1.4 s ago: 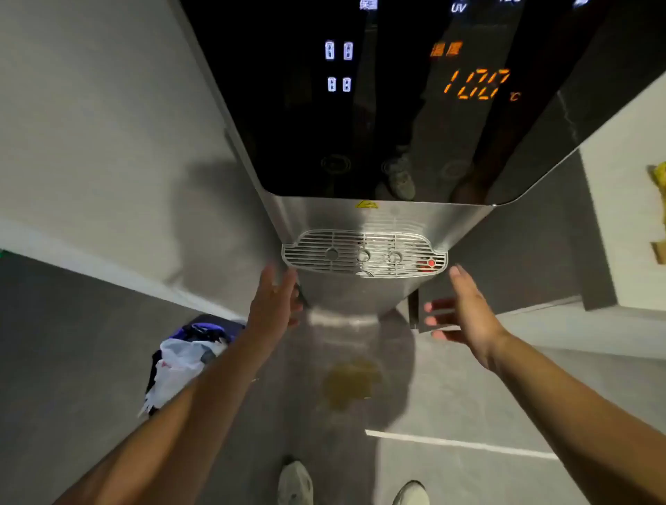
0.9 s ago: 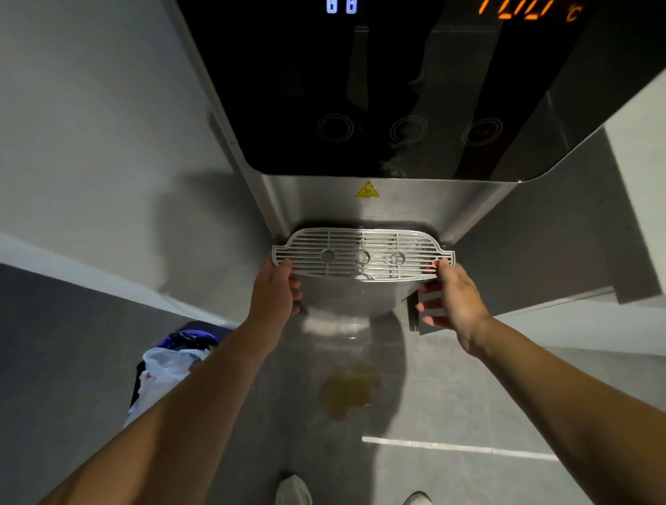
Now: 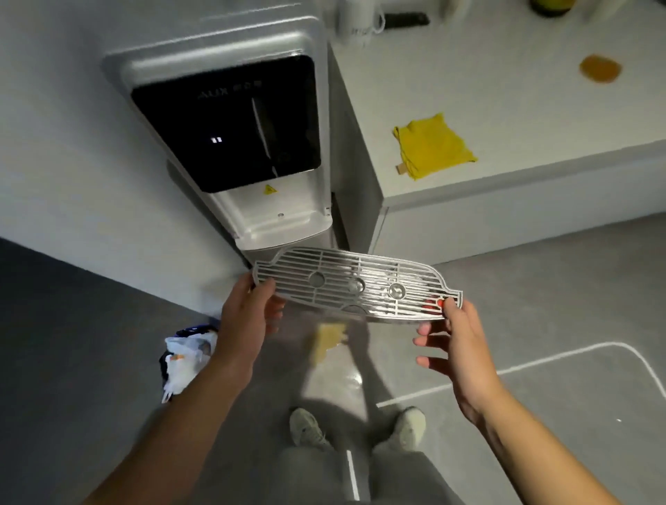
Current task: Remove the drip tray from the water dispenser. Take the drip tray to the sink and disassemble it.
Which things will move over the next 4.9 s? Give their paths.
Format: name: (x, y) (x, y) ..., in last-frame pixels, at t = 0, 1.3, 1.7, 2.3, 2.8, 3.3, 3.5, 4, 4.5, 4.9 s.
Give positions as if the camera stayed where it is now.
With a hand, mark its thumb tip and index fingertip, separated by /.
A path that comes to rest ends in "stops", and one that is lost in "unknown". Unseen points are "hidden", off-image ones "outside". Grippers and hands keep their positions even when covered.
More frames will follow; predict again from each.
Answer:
slotted drip tray grid: (357, 284) outside outside outside outside outside outside outside outside outside
gray drip tray base: (357, 295) outside outside outside outside outside outside outside outside outside
left hand: (268, 283)/(277, 277) outside outside outside outside outside outside outside outside outside
right hand: (446, 303)/(433, 309) outside outside outside outside outside outside outside outside outside

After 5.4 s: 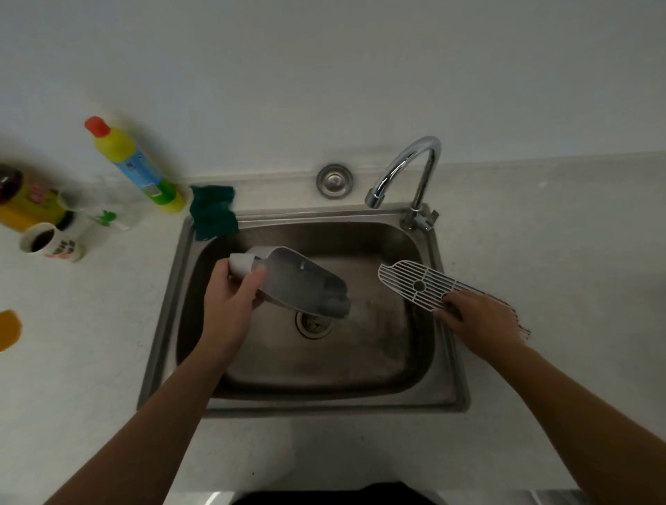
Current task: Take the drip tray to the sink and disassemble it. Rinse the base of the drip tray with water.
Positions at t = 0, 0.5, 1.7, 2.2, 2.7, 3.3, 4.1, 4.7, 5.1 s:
slotted drip tray grid: (450, 298) (468, 300) (400, 258) stops
gray drip tray base: (296, 281) (312, 285) (323, 251) (352, 254) (345, 254) (292, 261) (336, 249) (318, 252) (315, 256)
left hand: (258, 268)/(255, 264) (322, 306)/(307, 263) (246, 255)/(268, 256) (275, 258)/(299, 260) (269, 251)/(288, 251) (209, 263)/(224, 266) (282, 279)/(290, 275) (251, 288)/(258, 272) (240, 255)/(242, 251)
right hand: (436, 314)/(448, 315) (445, 312)/(459, 307) (418, 218)/(416, 234) (430, 227)/(417, 247) (421, 239)/(410, 249) (365, 241)/(356, 259) (379, 234)/(385, 221) (385, 214)/(379, 212) (367, 263)/(386, 238)

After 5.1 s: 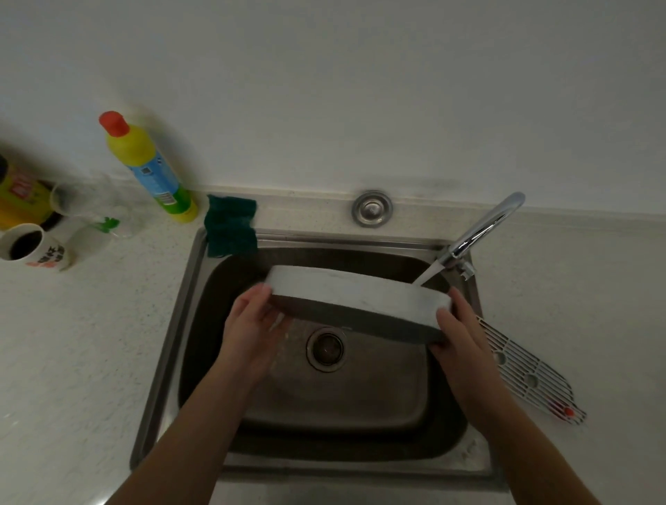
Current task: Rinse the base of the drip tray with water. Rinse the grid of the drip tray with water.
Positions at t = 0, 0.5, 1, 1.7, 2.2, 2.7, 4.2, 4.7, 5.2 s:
slotted drip tray grid: (517, 370) (517, 370) (517, 370) (511, 390) (500, 498) outside (344, 284) (389, 279) (442, 308)
gray drip tray base: (358, 303) (353, 299) (301, 293) (314, 302) (257, 330) (85, 332) (91, 339) stops
chrome faucet handle: (466, 269) (466, 269) (466, 269) (466, 269) (466, 269) (466, 269) (480, 265) (473, 266) (473, 266)
left hand: (271, 292)/(270, 284) (280, 305)/(282, 289) (258, 278)/(234, 239) (323, 336)/(333, 282) (242, 368)/(192, 330) (32, 401)/outside (281, 288)/(282, 274) (304, 284)/(300, 268) (304, 283)/(324, 289)
right hand: (423, 321)/(441, 291) (396, 321)/(423, 277) (435, 300)/(431, 279) (432, 334)/(430, 300) (369, 331)/(371, 324) (353, 334)/(347, 324) (457, 277)/(490, 255) (462, 291)/(445, 303) (478, 317)/(469, 311)

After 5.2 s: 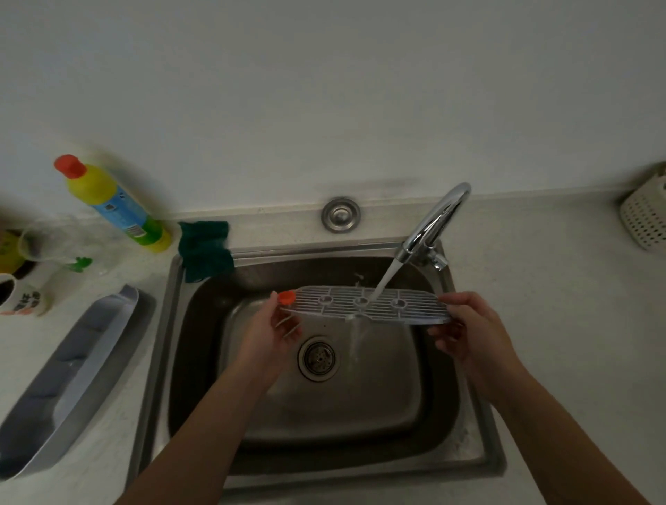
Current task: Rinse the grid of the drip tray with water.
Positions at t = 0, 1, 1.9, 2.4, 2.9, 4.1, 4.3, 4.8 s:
slotted drip tray grid: (363, 304) (329, 312) (334, 325) (349, 315) (323, 338) (272, 385) (253, 390) (219, 389)
left hand: (278, 296)/(297, 299) (243, 328)/(257, 324) (334, 297)/(343, 283) (290, 344)/(296, 337) (255, 368)/(267, 362) (199, 430)/(210, 425) (180, 437)/(191, 430) (122, 431)/(146, 427)
right hand: (448, 307)/(438, 302) (411, 268)/(401, 280) (385, 286)/(390, 274) (405, 281)/(403, 274) (426, 272)/(419, 258) (375, 393)/(373, 370) (343, 391)/(347, 345) (276, 393)/(268, 318)

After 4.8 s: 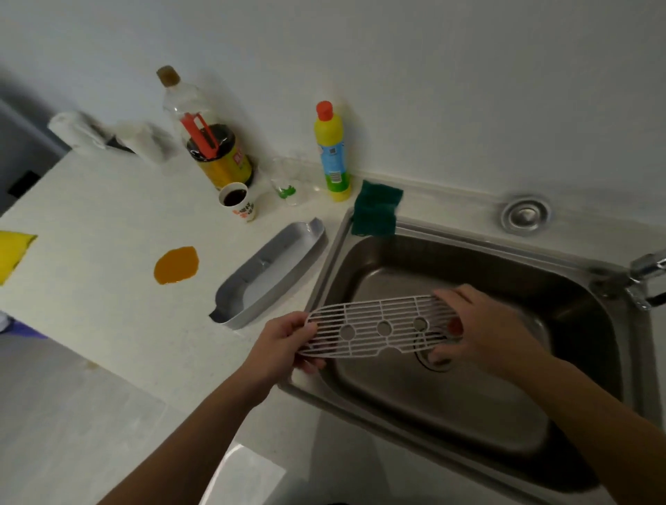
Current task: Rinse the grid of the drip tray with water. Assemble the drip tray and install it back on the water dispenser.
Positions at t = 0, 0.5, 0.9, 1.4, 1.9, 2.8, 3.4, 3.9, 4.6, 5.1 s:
slotted drip tray grid: (383, 326) (288, 258) (230, 256) (223, 258) (232, 263) (205, 297) outside outside outside outside
gray drip tray base: (270, 273) (270, 266) (262, 280) (255, 281) (261, 282) (245, 308) (34, 467) outside outside outside
left hand: (311, 322)/(324, 328) (243, 310)/(222, 276) (217, 302)/(204, 265) (211, 293)/(204, 268) (198, 279)/(192, 273) (172, 301)/(178, 307) outside outside outside outside
right hand: (427, 352)/(435, 286) (345, 288)/(359, 240) (287, 277)/(302, 236) (283, 287)/(298, 244) (304, 253)/(325, 242) (317, 293)/(317, 302) (135, 393)/(148, 397) outside outside outside

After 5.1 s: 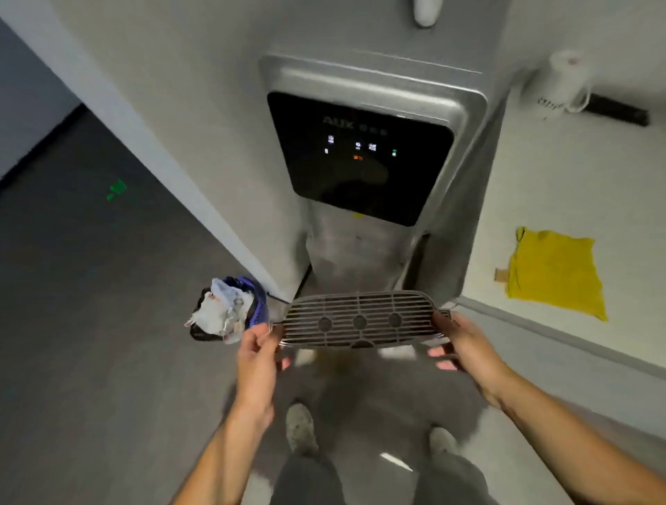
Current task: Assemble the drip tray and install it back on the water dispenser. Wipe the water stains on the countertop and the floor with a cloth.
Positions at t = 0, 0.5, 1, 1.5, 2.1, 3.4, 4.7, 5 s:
slotted drip tray grid: (360, 320) (337, 248) (347, 240) (346, 240) (346, 238) (512, 243) hidden hidden
gray drip tray base: (360, 328) (335, 253) (346, 245) (345, 245) (345, 243) (511, 251) hidden hidden
yellow cloth: (555, 271) (555, 271) (555, 271) (555, 271) (555, 271) outside outside outside
left hand: (279, 327)/(279, 331) (293, 248)/(294, 246) (308, 238)/(309, 238) (306, 236)/(310, 236) (308, 235)/(309, 241) outside/(665, 293) outside outside
right hand: (434, 312)/(425, 322) (394, 275)/(387, 279) (400, 264)/(393, 268) (400, 265)/(392, 268) (399, 262)/(401, 269) outside outside outside

